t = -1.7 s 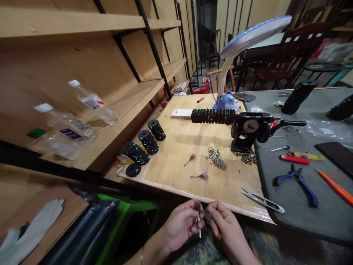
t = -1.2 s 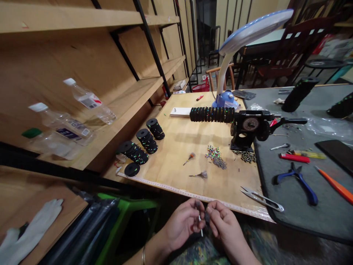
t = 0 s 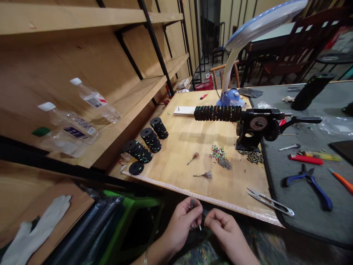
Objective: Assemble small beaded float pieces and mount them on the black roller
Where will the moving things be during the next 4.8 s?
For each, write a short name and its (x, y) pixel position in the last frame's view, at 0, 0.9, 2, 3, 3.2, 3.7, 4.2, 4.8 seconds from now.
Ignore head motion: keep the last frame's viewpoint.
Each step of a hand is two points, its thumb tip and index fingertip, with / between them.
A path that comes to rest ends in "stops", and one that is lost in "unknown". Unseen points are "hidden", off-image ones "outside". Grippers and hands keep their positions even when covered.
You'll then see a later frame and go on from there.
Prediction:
small gray bundle of wire loops with white stem: (196, 210) (195, 213) (197, 214) (181, 193) (186, 201) (195, 204) (199, 204) hidden
left hand: (203, 208)/(199, 211) (205, 209)/(201, 212) (204, 216)/(203, 218) (189, 192)/(190, 192) (194, 199)/(196, 200) (210, 205)/(206, 210) (209, 204)/(209, 210) (220, 168)/(224, 172)
right hand: (205, 219)/(207, 227) (203, 214)/(207, 224) (210, 208)/(211, 213) (212, 211)/(215, 219) (214, 209)/(214, 217) (213, 213)/(211, 209) (210, 208)/(210, 214) (228, 200)/(225, 205)

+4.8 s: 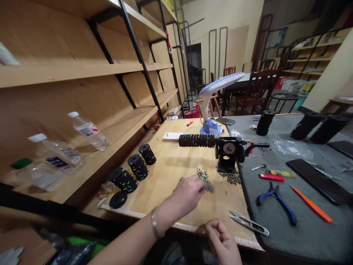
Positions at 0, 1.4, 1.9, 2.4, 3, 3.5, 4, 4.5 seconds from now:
small gray bundle of wire loops with white stem: hidden (174, 243) (171, 241) (171, 240) (174, 245) (174, 241) (157, 233) (96, 246)
left hand: (201, 191)/(205, 194) (187, 235)/(184, 239) (184, 234)/(180, 240) (185, 234)/(181, 239) (181, 242)/(183, 244) (187, 235)/(185, 235) (169, 220)/(167, 231) (109, 234)/(112, 244)
right hand: (208, 224)/(208, 232) (191, 243)/(194, 258) (187, 243)/(192, 258) (187, 243)/(192, 256) (187, 239)/(189, 249) (188, 238)/(190, 249) (180, 238)/(178, 245) (183, 179)/(179, 183)

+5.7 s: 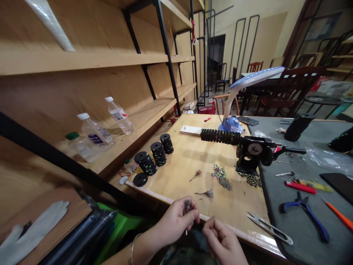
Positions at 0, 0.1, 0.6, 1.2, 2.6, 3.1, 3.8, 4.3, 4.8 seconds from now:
small gray bundle of wire loops with white stem: (187, 211) (190, 210) (204, 218) (208, 225) (209, 223) (207, 221) (208, 221) (207, 218) (206, 217)
left hand: (203, 211)/(197, 214) (205, 214)/(199, 212) (212, 217)/(205, 218) (217, 227)/(208, 226) (215, 226)/(212, 234) (216, 220)/(210, 226) (217, 223)/(210, 228) (216, 218)/(210, 225) (212, 220)/(209, 227)
right hand: (206, 225)/(207, 237) (212, 221)/(212, 231) (220, 216)/(218, 224) (218, 216)/(216, 223) (215, 218)/(213, 225) (216, 218)/(215, 223) (213, 217)/(211, 222) (215, 216)/(213, 223) (217, 217)/(213, 220)

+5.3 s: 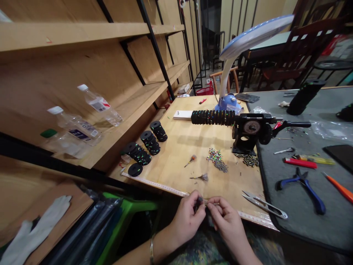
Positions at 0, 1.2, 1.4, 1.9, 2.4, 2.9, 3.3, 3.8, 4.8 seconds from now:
left hand: (204, 204)/(202, 209) (207, 202)/(204, 206) (206, 202)/(203, 206) (206, 202)/(205, 206) (206, 203)/(205, 207) (205, 203)/(206, 206) (206, 204)/(205, 208) (205, 200)/(202, 206) (202, 200)/(197, 203)

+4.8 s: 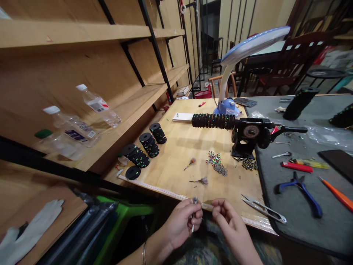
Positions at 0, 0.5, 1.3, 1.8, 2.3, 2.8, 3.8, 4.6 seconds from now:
small gray bundle of wire loops with white stem: (195, 211) (199, 209) (192, 209) (193, 215) (198, 213) (209, 190) (208, 208) (197, 214)
left hand: (202, 205)/(197, 207) (207, 205)/(201, 208) (201, 204)/(197, 208) (202, 212)/(199, 219) (207, 210)/(204, 217) (216, 196)/(219, 189) (218, 212)/(215, 216) (206, 210)/(205, 211)
right hand: (212, 208)/(212, 206) (247, 197)/(247, 188) (249, 212)/(248, 207) (261, 193)/(261, 195) (242, 182)/(240, 184) (232, 195)/(229, 196) (229, 206)/(228, 203) (217, 213)/(221, 225)

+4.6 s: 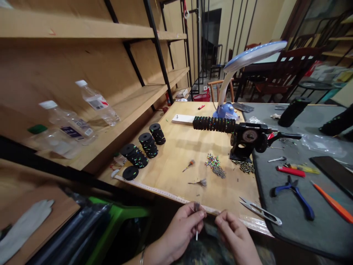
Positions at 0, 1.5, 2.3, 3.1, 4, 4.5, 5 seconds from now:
small gray bundle of wire loops with white stem: (197, 216) (192, 226) stops
left hand: (206, 211)/(204, 213) (201, 220)/(196, 223) (199, 220)/(199, 225) (200, 218)/(196, 222) stops
right hand: (217, 214)/(220, 227) (199, 221)/(205, 238) (201, 221)/(206, 236) (198, 222)/(205, 239) stops

